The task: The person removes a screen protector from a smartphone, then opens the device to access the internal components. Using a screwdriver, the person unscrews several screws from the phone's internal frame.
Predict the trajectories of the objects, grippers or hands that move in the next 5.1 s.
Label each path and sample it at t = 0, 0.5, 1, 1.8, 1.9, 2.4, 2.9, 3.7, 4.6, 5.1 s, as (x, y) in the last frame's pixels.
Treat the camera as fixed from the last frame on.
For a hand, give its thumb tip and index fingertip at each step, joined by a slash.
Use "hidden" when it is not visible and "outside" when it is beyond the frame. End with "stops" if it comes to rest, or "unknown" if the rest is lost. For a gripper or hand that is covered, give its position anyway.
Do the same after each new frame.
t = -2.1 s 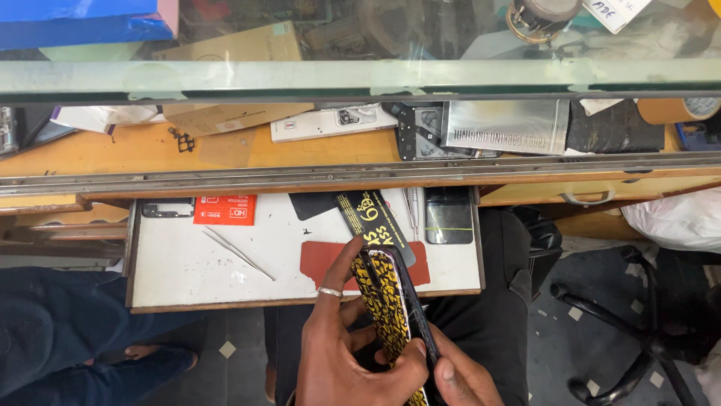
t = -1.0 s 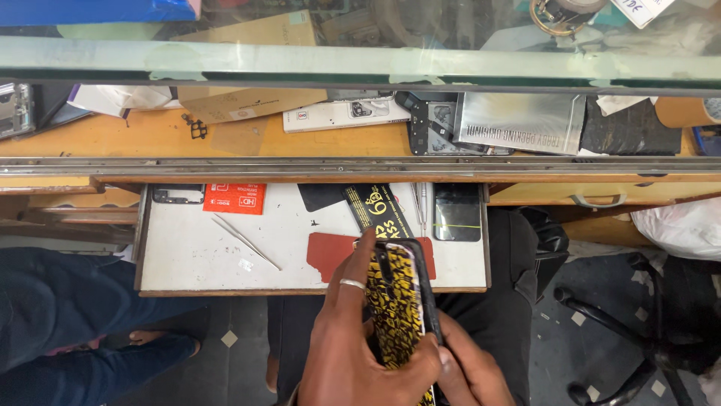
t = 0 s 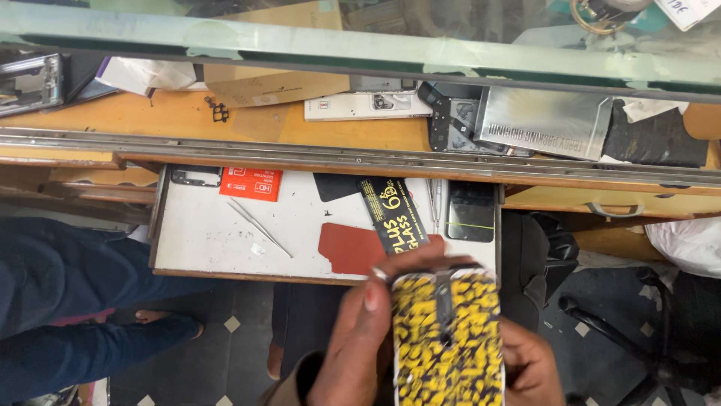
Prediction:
black smartphone: (446, 344) (416, 369) (448, 358) (442, 343) (443, 341) (448, 346) (447, 359) (444, 340) stops
phone back cover, yellow-patterned outside and black inside: (447, 344) (416, 373) (443, 383) (447, 378) (447, 378) (467, 384) (433, 397) (459, 384) stops
left hand: (368, 287)/(436, 256) (354, 297)/(453, 318) (386, 328)/(470, 334) (389, 325)/(474, 336) (387, 326)/(473, 337) (399, 338)/(468, 338) (390, 335)/(467, 345) (386, 319)/(467, 325) (389, 310)/(465, 320) (387, 310)/(466, 314)
right hand: (469, 377)/(459, 319) (479, 405)/(475, 377) (482, 405)/(491, 380) (485, 400)/(485, 370) (487, 399)/(486, 370) (494, 387)/(493, 355) outside/(502, 404) (492, 404)/(488, 376) (477, 398)/(481, 372) (482, 402)/(482, 372)

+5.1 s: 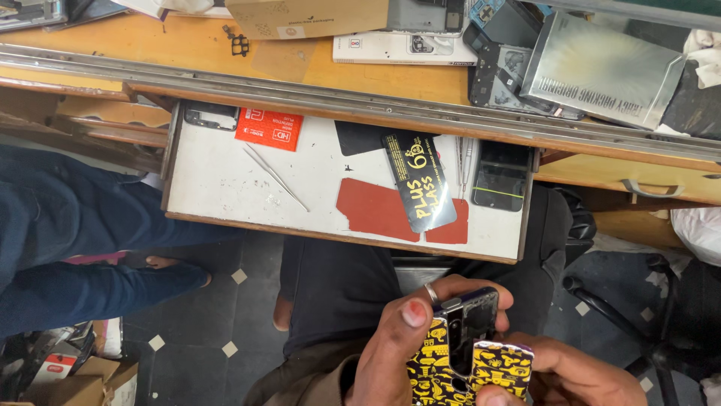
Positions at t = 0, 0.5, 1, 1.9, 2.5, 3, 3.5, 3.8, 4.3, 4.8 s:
black smartphone: (471, 325) (473, 334) (471, 333) (465, 208) (465, 235) (466, 250) (473, 275) (503, 269) (514, 283) (516, 284)
phone back cover, yellow-patterned outside and black inside: (469, 372) (457, 389) (457, 389) (466, 234) (392, 276) (385, 269) (419, 290) (443, 275) (418, 284) (415, 284)
left hand: (412, 290)/(495, 300) (408, 314)/(497, 305) (405, 303)/(498, 304) (415, 121)/(499, 144) (411, 147)/(504, 160) (415, 144)/(519, 157) (418, 154)/(512, 155) (488, 274)/(469, 186) (434, 254)/(441, 262) (432, 253)/(444, 253)
right hand: (495, 390)/(496, 360) (507, 405)/(483, 403) outside/(498, 394) (454, 219)/(463, 192) (375, 303)/(405, 255) (374, 352)/(381, 312) (431, 312)/(460, 254) (467, 284)/(497, 245) (480, 298)/(487, 255) (484, 300)/(494, 265)

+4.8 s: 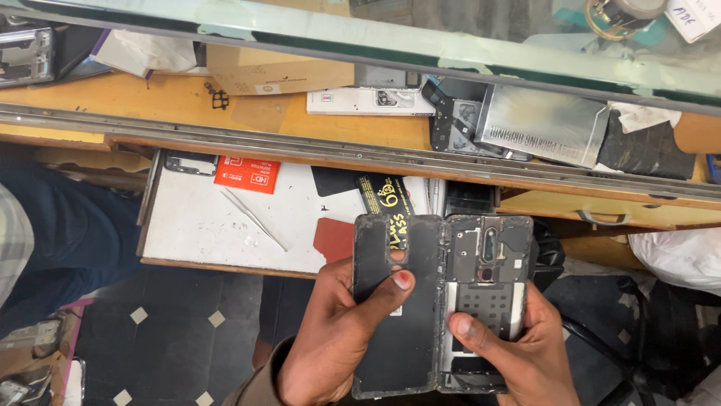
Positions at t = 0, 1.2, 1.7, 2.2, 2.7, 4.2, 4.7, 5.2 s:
black smartphone: (487, 302) (478, 301) (572, 279) (479, 293) (456, 298) (344, 305) (360, 303) (381, 314)
phone back cover, yellow-patterned outside and black inside: (397, 307) (391, 309) (311, 270) (343, 229) (343, 214) stops
silver screwdriver with pink cap: (435, 196) (435, 196) (435, 196) (435, 196) (435, 196) (445, 194) (448, 208) (554, 270)
left hand: (410, 278)/(421, 278) (401, 274)/(414, 265) (299, 241)/(313, 237) (304, 253)/(326, 232) (346, 286)/(358, 286) (281, 258)/(351, 241) (310, 252)/(385, 254) (326, 254)/(408, 239)
right hand: (460, 318)/(467, 285) (453, 313)/(461, 284) (540, 285)/(555, 259) (457, 298)/(465, 276) (448, 298)/(448, 282) (437, 206)/(445, 198) (442, 228)/(442, 225) (490, 306)/(562, 235)

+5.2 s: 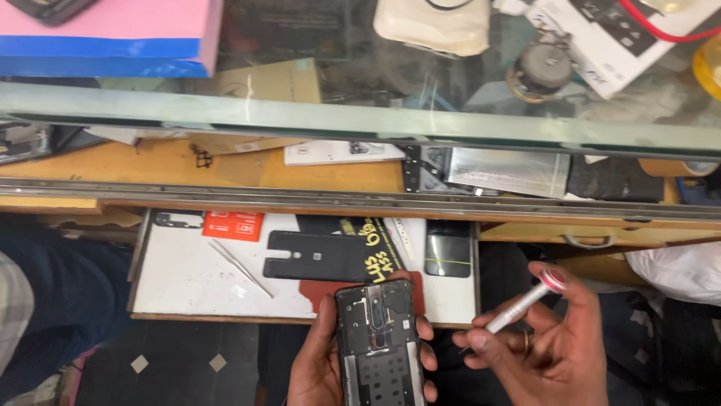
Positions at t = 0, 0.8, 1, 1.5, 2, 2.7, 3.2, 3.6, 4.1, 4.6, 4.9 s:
black smartphone: (380, 352) (411, 355) (420, 354) (426, 352) (417, 352) (413, 354) (396, 351) stops
silver screwdriver with pink cap: (514, 309) (477, 383) (486, 383) (502, 394) (487, 375) (473, 347) (453, 338) (451, 338) stops
left hand: (324, 298)/(400, 276) (357, 302)/(418, 278) (369, 298)/(432, 275) (375, 294)/(437, 274) (372, 290)/(425, 279) (364, 288)/(426, 288) (348, 292)/(405, 288) (343, 292)/(399, 288) (340, 292)/(399, 287) (342, 293)/(398, 283) (344, 292)/(403, 295)
right hand: (483, 334)/(543, 260) (462, 366)/(521, 373) (472, 377)/(532, 378) outside/(504, 389) (468, 365)/(489, 372) (460, 354)/(473, 332) (443, 340)/(463, 314) (439, 334)/(464, 307) (431, 335)/(455, 314) (432, 337)/(458, 315) (432, 339)/(458, 321)

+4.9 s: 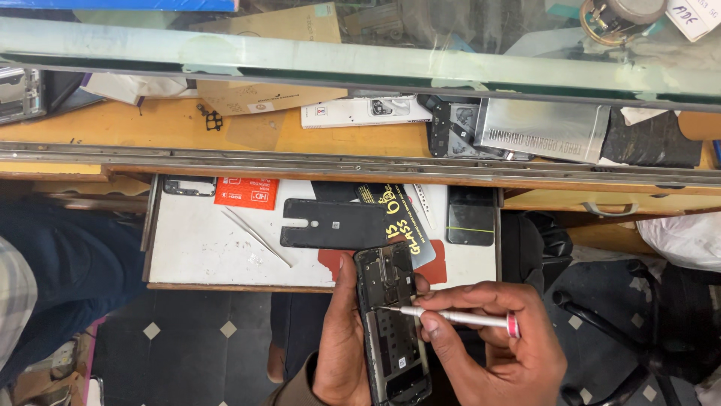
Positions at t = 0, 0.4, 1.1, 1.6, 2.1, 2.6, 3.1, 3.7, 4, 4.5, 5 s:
silver screwdriver with pink cap: (455, 317) (449, 319) (446, 310) (457, 312) (453, 319) (443, 329) (453, 321) (442, 303) (435, 305) (443, 305) (460, 300)
left hand: (340, 261)/(403, 266) (340, 262)/(398, 251) (336, 262)/(402, 255) (331, 262)/(406, 263) (332, 266)/(400, 251) (330, 256)/(407, 256) (335, 258)/(416, 263) (334, 265)/(405, 271) (329, 265)/(393, 246) (334, 261)/(410, 262) (322, 259)/(391, 240)
right hand: (433, 312)/(462, 293) (429, 318)/(456, 296) (432, 309)/(450, 289) (446, 312)/(466, 295) (436, 318)/(458, 304) (432, 329)/(445, 341) (446, 327)/(453, 327) (425, 322)/(443, 299) (432, 326)/(437, 294) (433, 319)/(442, 291) (443, 301)/(468, 275)

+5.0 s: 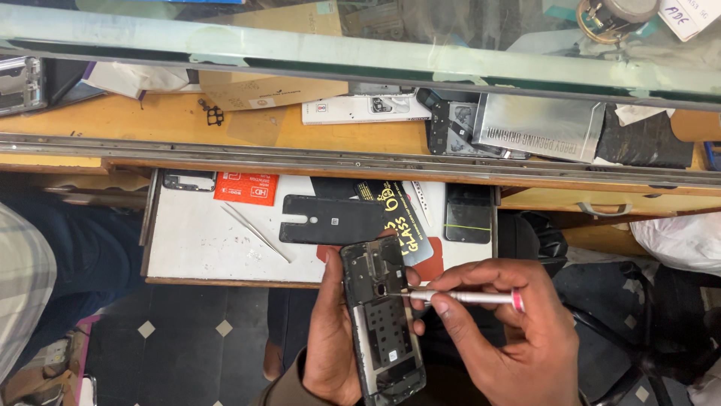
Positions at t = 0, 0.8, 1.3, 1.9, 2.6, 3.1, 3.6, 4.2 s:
black smartphone: (383, 318) (355, 292) (351, 289) (357, 305) stops
silver screwdriver with pink cap: (462, 297) (408, 241) (441, 238) (434, 286) (416, 288) (415, 272) (415, 263) (418, 262)
left hand: (325, 256)/(393, 239) (306, 240)/(372, 229) (300, 239)/(361, 223) (305, 249)/(370, 226) (307, 251)/(367, 226) (303, 250)/(364, 225) stops
right hand: (445, 298)/(469, 272) (396, 243)/(404, 231) (418, 239)/(430, 227) (419, 283)/(437, 271) (404, 287)/(414, 284) (412, 280)/(417, 268) (411, 266)/(416, 244) (403, 270)/(414, 239)

